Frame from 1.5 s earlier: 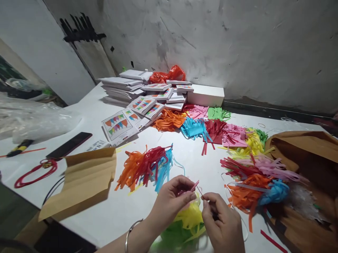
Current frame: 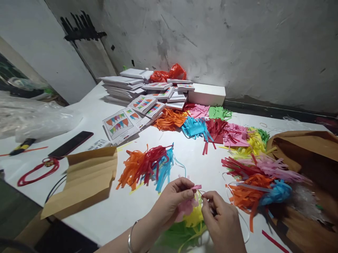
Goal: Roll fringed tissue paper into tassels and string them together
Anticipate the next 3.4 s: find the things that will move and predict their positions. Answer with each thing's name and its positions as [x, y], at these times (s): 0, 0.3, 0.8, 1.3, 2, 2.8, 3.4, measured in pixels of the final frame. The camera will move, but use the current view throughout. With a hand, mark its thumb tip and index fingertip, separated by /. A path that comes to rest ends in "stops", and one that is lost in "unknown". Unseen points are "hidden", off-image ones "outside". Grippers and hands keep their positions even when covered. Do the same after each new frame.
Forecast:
pink tissue paper tassel: [187, 203] [191, 203] [190, 192] [197, 189] [198, 189] [197, 187] [196, 185]
left hand: [196, 192]/[193, 187] [199, 193]/[194, 188] [198, 194]/[194, 189] [192, 191]/[192, 194] [189, 190]/[188, 198] [191, 195]/[189, 202] [192, 194]/[191, 203]
right hand: [204, 199]/[200, 204] [207, 198]/[203, 202] [205, 204]/[199, 202] [200, 207]/[196, 200] [199, 202]/[195, 200] [201, 201]/[196, 203] [200, 197]/[196, 201]

